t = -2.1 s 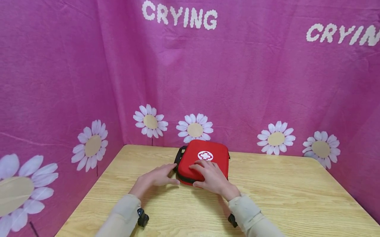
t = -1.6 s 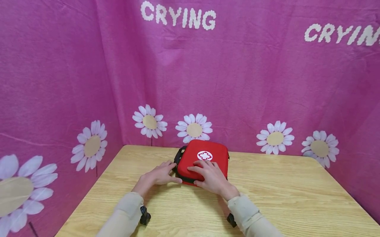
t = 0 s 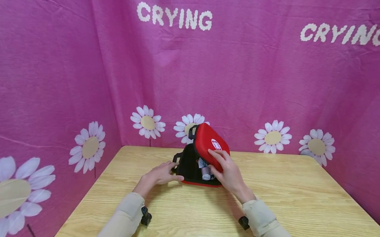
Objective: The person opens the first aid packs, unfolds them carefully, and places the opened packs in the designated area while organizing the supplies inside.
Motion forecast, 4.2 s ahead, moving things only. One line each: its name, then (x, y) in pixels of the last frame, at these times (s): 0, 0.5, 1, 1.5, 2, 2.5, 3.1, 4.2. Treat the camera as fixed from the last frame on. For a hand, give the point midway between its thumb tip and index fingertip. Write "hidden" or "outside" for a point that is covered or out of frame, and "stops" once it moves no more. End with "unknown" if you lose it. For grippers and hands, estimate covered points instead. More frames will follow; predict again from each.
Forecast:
red first aid case: (204, 159) (208, 160) (213, 161) (221, 162) (223, 165) (222, 167) stops
left hand: (184, 168) (184, 167) (185, 167) (184, 169) (181, 172) (177, 172) (175, 170) (178, 158)
right hand: (210, 157) (226, 152) (242, 150) (260, 154) (270, 161) (269, 171) (266, 179) (235, 163)

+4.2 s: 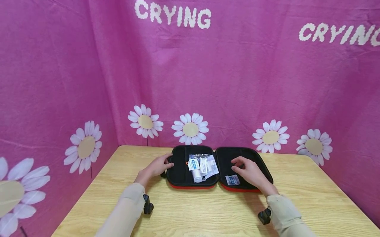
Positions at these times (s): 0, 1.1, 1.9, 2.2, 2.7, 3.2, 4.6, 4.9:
wide translucent white packet: (212, 167) (211, 166) (214, 162) (222, 159) (238, 158) (253, 158) (241, 164) (239, 164)
right hand: (233, 163) (216, 161) (219, 159) (227, 156) (242, 155) (256, 156) (249, 161) (247, 160)

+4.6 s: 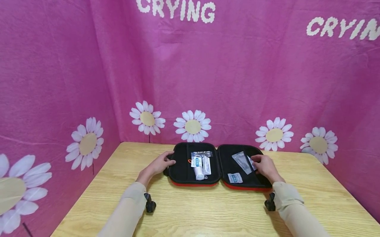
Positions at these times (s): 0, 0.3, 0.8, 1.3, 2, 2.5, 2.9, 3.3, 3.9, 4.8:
wide translucent white packet: (244, 163) (242, 162) (241, 162) (241, 162) (238, 155) (235, 156) stops
right hand: (252, 159) (250, 159) (253, 159) (253, 166) (250, 153) (248, 154) (243, 151) (245, 152) (246, 149) (223, 149)

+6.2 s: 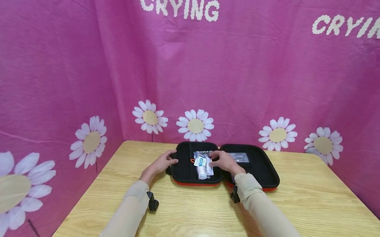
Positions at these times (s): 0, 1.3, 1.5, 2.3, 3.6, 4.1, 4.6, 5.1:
narrow white bandage packet: (210, 166) (212, 170) (212, 169) (212, 163) (238, 154) (251, 156) (264, 161) (259, 165)
right hand: (211, 158) (213, 161) (214, 160) (214, 153) (244, 146) (258, 148) (270, 153) (265, 158)

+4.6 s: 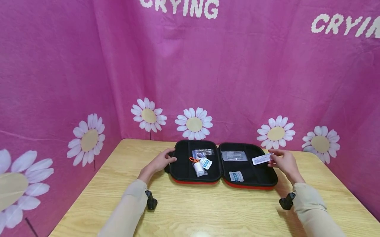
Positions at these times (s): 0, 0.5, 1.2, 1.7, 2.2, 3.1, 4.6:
narrow white bandage packet: (262, 159) (258, 164) (243, 166) (238, 165) stops
right hand: (268, 151) (263, 157) (252, 161) (249, 156) (251, 158) (244, 153) (220, 150)

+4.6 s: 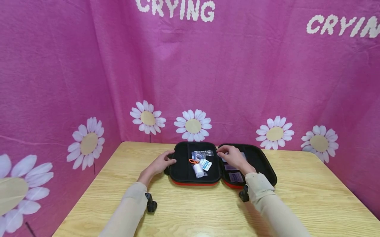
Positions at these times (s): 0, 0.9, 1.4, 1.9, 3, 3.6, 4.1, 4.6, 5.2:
small blue and white wipe packet: (205, 165) (205, 165) (205, 165) (205, 165) (216, 160) (227, 160) (235, 160) (250, 162) (260, 165)
right hand: (219, 151) (212, 156) (210, 158) (208, 163) (222, 156) (232, 156) (239, 155) (252, 156) (262, 160)

